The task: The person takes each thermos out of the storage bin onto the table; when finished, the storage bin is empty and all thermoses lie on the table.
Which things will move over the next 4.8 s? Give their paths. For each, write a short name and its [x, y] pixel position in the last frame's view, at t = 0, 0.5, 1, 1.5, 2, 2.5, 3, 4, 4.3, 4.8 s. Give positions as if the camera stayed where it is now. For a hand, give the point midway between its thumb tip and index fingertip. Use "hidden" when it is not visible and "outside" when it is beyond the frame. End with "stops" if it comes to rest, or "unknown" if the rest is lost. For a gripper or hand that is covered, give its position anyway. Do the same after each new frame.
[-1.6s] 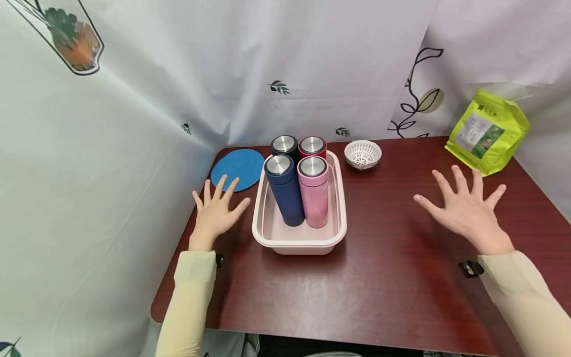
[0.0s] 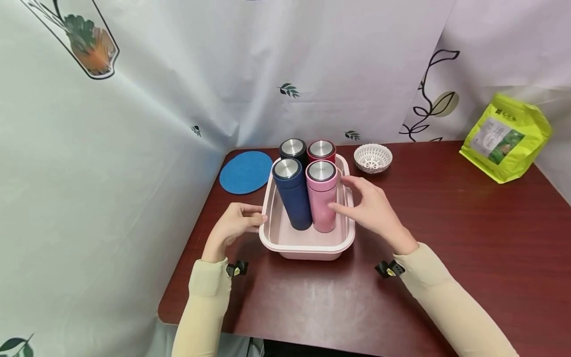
pink thermos: [323, 197] [322, 197] [323, 198] [321, 200] [322, 197] [333, 188] [342, 179] [386, 159] [395, 160] [392, 165]
right hand: [334, 192] [319, 194] [318, 195] [317, 196] [319, 194] [331, 184] [339, 175] [385, 155] [395, 155] [394, 162]

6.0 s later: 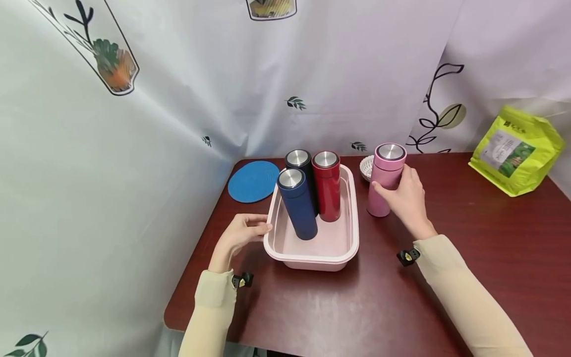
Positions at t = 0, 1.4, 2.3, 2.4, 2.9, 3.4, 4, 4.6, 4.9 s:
right hand: [386, 173] [396, 179] [363, 182] [360, 182] [347, 183] [336, 181] [328, 180] stops

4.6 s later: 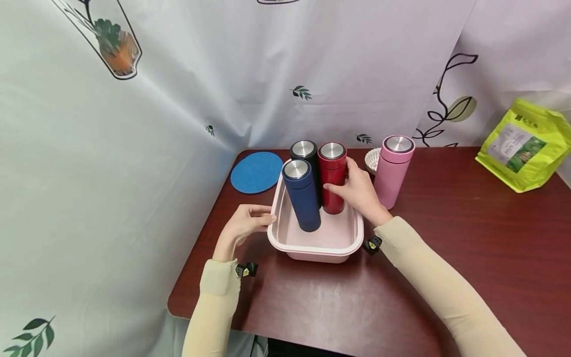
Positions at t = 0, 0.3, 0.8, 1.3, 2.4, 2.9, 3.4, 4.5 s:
red thermos: [333, 179] [334, 180] [335, 181] [335, 181] [343, 184] [358, 178] [375, 175] [407, 176]
right hand: [330, 171] [332, 172] [333, 173] [334, 173] [339, 179] [357, 176] [373, 177] [410, 176]

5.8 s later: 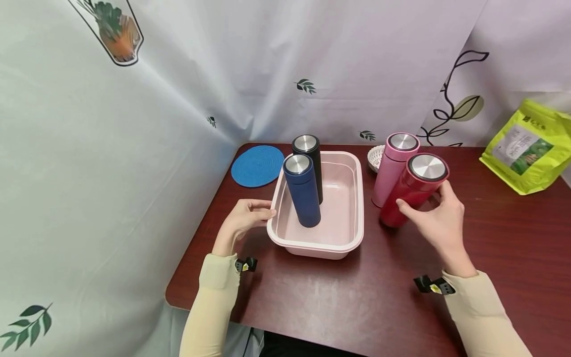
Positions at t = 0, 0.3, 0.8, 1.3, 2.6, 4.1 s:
red thermos: [411, 191] [416, 191] [430, 185] [438, 179] [443, 178] [444, 177]
right hand: [410, 187] [415, 187] [430, 178] [440, 171] [450, 165] [423, 185]

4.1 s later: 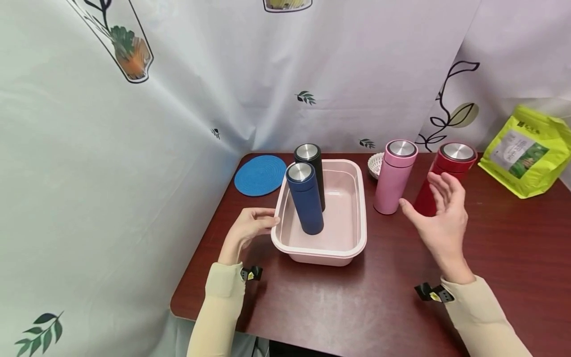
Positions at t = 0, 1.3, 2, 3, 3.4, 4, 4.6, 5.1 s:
dark blue thermos: [306, 199] [306, 199] [306, 199] [306, 198] [307, 199] [311, 203] [324, 204] [337, 194]
right hand: [422, 189] [347, 188] [321, 193] [305, 195] [305, 195] [308, 199] [322, 200] [336, 193]

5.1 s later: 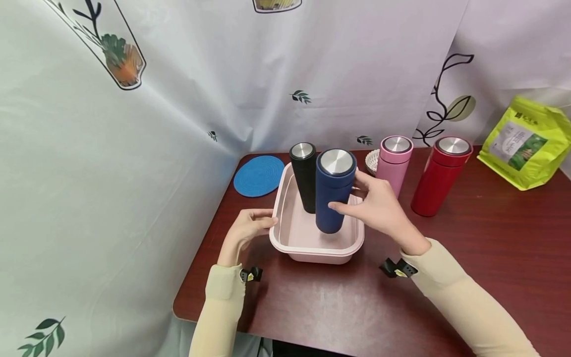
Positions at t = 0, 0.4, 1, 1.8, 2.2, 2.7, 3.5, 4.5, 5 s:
dark blue thermos: [333, 192] [350, 183] [386, 176] [422, 178] [436, 182] [439, 193] [460, 201] [486, 194] [498, 184]
right hand: [331, 192] [350, 185] [389, 182] [426, 184] [439, 185] [442, 190] [465, 195] [489, 187] [503, 176]

